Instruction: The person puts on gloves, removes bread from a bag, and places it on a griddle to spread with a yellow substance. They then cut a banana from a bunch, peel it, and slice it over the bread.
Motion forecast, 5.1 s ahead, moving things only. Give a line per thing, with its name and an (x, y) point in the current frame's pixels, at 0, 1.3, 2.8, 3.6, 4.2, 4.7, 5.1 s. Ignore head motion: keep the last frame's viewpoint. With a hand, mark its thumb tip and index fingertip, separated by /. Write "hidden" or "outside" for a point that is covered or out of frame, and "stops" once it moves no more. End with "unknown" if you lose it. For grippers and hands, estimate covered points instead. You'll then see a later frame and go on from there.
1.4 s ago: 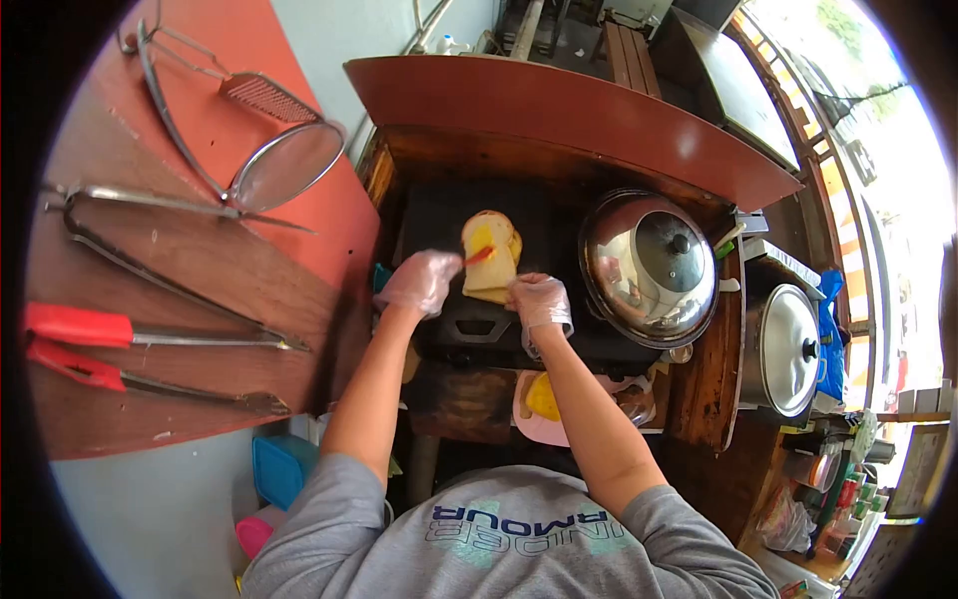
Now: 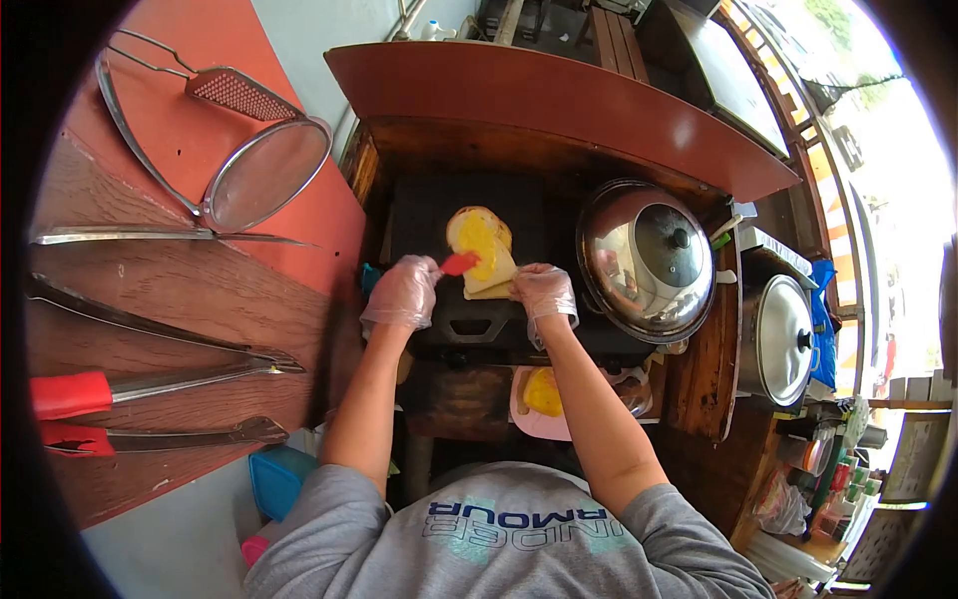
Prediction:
red spatula: (455, 265) (479, 275) (555, 392) (535, 319) (491, 263) (450, 259) (449, 255)
left hand: (441, 274)/(435, 275) (466, 289)/(460, 291) (542, 395)/(537, 394) (514, 346)/(516, 338) (469, 276)/(465, 276) (439, 270)/(439, 275) (441, 264)/(440, 266)
right hand: (516, 272)/(514, 275) (515, 269)/(513, 270) (571, 425)/(572, 419) (557, 423)/(558, 417) (567, 428)/(578, 430) (572, 438)/(588, 438) (568, 438)/(583, 442)

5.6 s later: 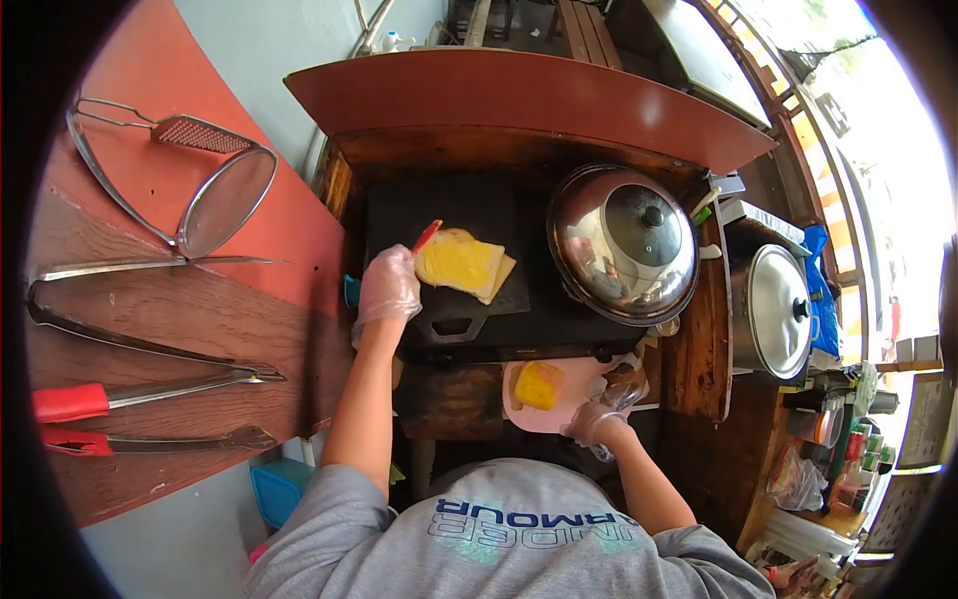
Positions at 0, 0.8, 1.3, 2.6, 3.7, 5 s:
red spatula: (425, 237) (480, 294) (437, 283) (382, 287) (405, 293) (544, 389)
slice of white bread: (460, 265) (461, 261) (460, 261) (464, 259) (452, 258) (428, 273)
slice of white bread: (503, 273) (503, 273) (503, 273) (411, 272) (415, 303) (415, 303)
left hand: (410, 261)/(411, 263) (459, 305)/(458, 306) (422, 303)/(421, 305) (371, 310)/(372, 310) (393, 319)/(393, 317) (531, 399)/(526, 403)
right hand: (564, 430)/(584, 429) (518, 320)/(524, 311) (505, 278)/(506, 273) (414, 319)/(420, 315) (473, 278)/(473, 270) (534, 398)/(549, 368)

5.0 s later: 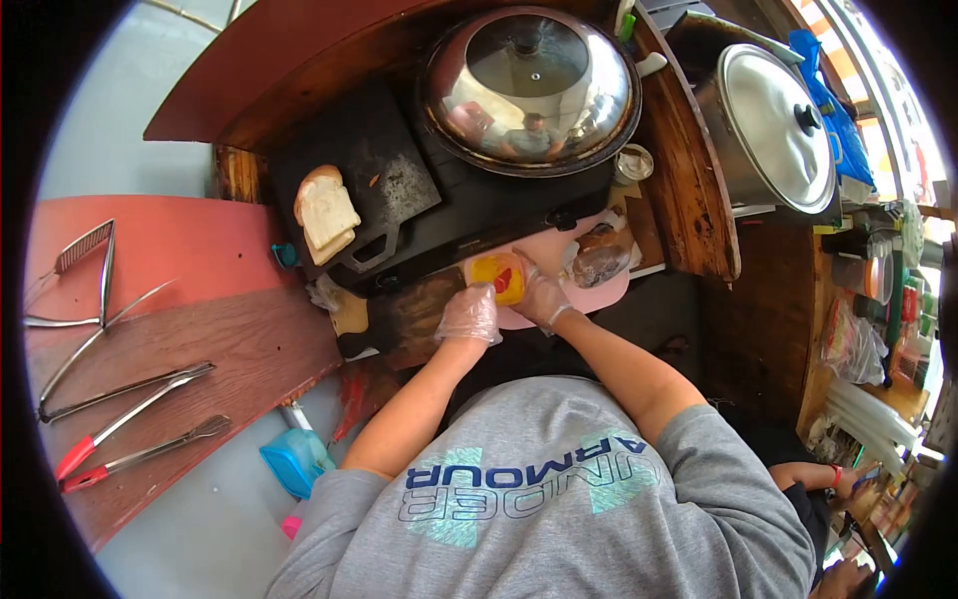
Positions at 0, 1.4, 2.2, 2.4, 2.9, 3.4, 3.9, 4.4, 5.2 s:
red spatula: (501, 282) (482, 271) (495, 265) (485, 265) (487, 270) (488, 275) (309, 254) (295, 230) (299, 205)
left hand: (487, 298)/(486, 302) (475, 299)/(470, 290) (477, 298)/(470, 285) (468, 282)/(462, 279) (462, 270)/(454, 272) (474, 295)/(470, 291) (316, 284)/(316, 278) (279, 265)/(284, 258) (285, 235)/(288, 234)
right hand: (498, 294)/(508, 256) (482, 302)/(492, 251) (485, 298)/(497, 254) (481, 301)/(483, 258) (483, 302)/(482, 261) (486, 304)/(494, 260) (499, 332)/(511, 308) (474, 334)/(477, 322) (477, 331)/(488, 321)

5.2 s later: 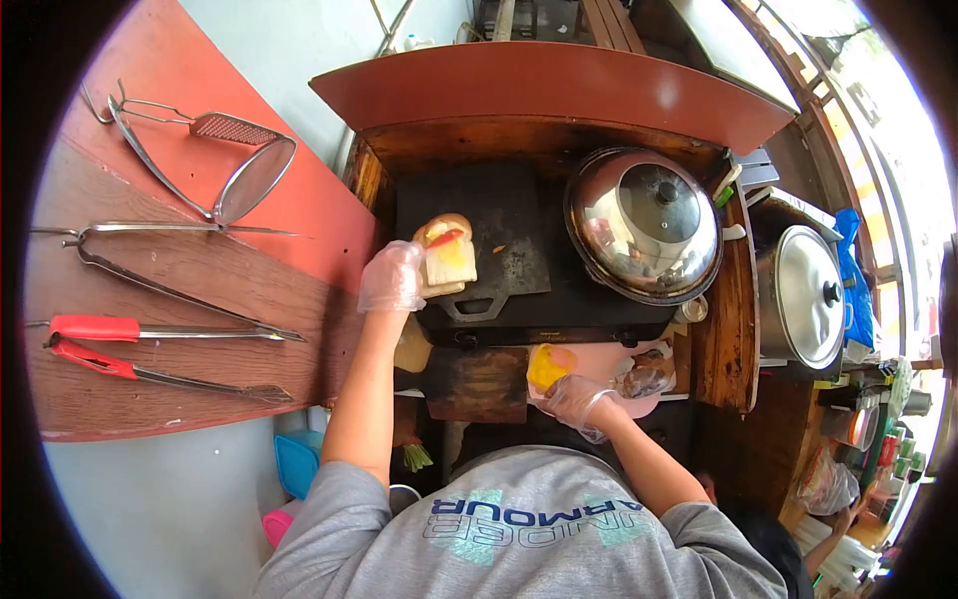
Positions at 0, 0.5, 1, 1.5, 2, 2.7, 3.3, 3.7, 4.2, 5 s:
red spatula: (442, 240) (437, 289) (436, 254) (448, 271) (457, 270) (453, 221) (431, 230) (455, 222) (449, 231) (461, 257)
left hand: (418, 258)/(419, 258) (409, 299)/(408, 296) (414, 275)/(414, 272) (423, 281)/(419, 284) (430, 274)/(426, 270) (430, 230)/(429, 230) (411, 238)/(405, 240) (433, 234)/(426, 235) (426, 249)/(421, 247) (442, 275)/(444, 275)
right hand: (541, 406)/(550, 401) (550, 402)/(562, 406) (550, 406)/(566, 410) (563, 406)/(575, 416) (568, 404)/(584, 422) (563, 408)/(576, 419) (572, 399)/(587, 417) stops

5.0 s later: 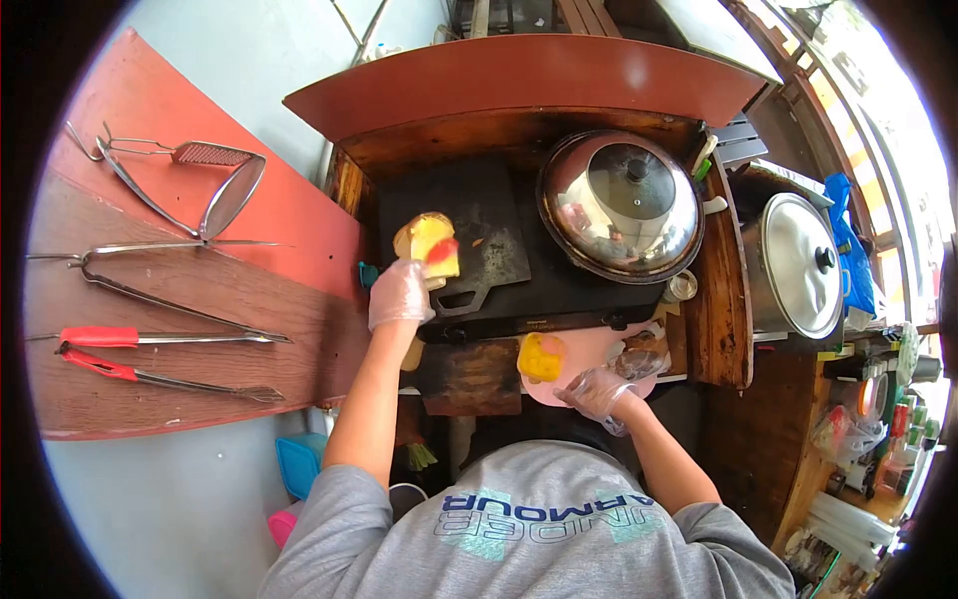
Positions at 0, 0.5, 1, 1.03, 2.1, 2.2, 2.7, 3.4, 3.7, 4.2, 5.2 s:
red spatula: (439, 253) (442, 277) (390, 276) (393, 277) (407, 270) (419, 262) (382, 267) (440, 249) (443, 269) (547, 351) (446, 263)
slice of white bread: (434, 246) (434, 246) (434, 246) (434, 246) (442, 238) (449, 235) (483, 225) stops
slice of white bread: (406, 243) (406, 243) (406, 243) (406, 243) (406, 243) (406, 243) (405, 258) (437, 238) stops
left hand: (421, 272)/(423, 272) (423, 288)/(421, 294) (383, 295)/(385, 302) (386, 295)/(388, 302) (407, 291)/(411, 304) (413, 285)/(416, 298) (385, 286)/(386, 288) (443, 288)/(438, 281) (432, 299)/(435, 296) (537, 367)/(535, 365) (432, 289)/(437, 289)
right hand: (557, 390)/(578, 406) (558, 392)/(579, 410) (536, 377)/(545, 379) (524, 367)/(533, 368) (465, 280)/(468, 274) (477, 279)/(478, 270) (495, 249)/(516, 233) (500, 244)/(510, 240) (506, 259)/(527, 237) (551, 378)/(559, 361) (550, 385)/(572, 359)

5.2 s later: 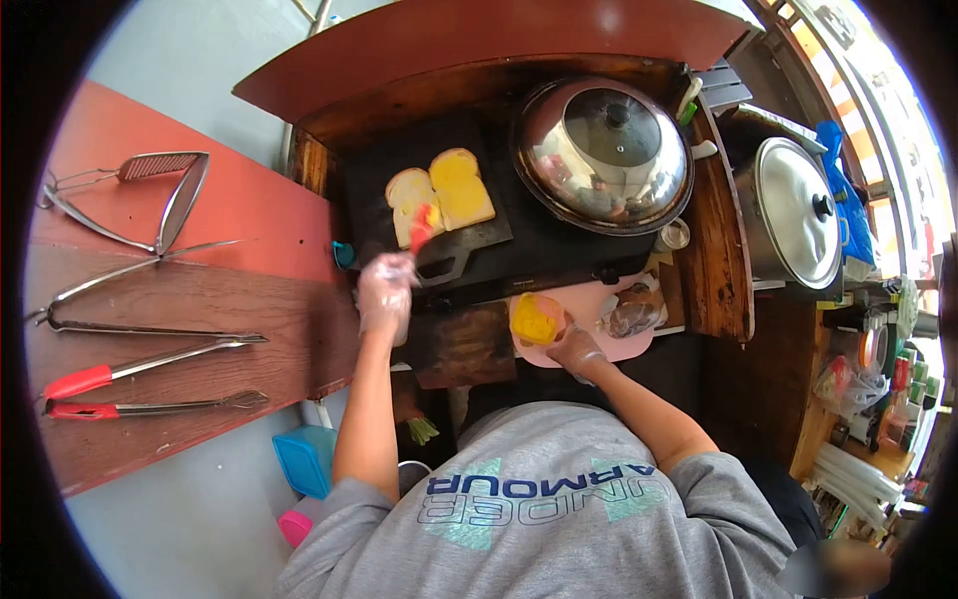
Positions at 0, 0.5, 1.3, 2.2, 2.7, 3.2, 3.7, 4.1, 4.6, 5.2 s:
red spatula: (419, 232) (400, 197) (413, 219) (532, 319) (539, 310) (527, 314) stops
aluminium pot lid with black knob: (798, 213) (798, 213) (798, 213) (798, 213) (798, 213) (798, 213) (818, 210) (845, 197) (801, 213) (804, 221)
left hand: (408, 261)/(413, 261) (389, 221)/(387, 222) (385, 236)/(386, 234) (512, 329)/(510, 326) (519, 326)/(522, 304) (552, 356)/(534, 342) (540, 417)/(526, 406) (529, 439)/(514, 429) (538, 496)/(527, 487) (568, 464)/(552, 455)
right hand: (544, 348)/(564, 318) (535, 350)/(553, 325) (552, 331)/(544, 333) (628, 360)/(623, 366) (699, 404)/(699, 404) (840, 216)/(842, 220) (849, 197)/(857, 204) (875, 186)/(883, 196) (831, 202)/(841, 201) (828, 195)/(837, 190)

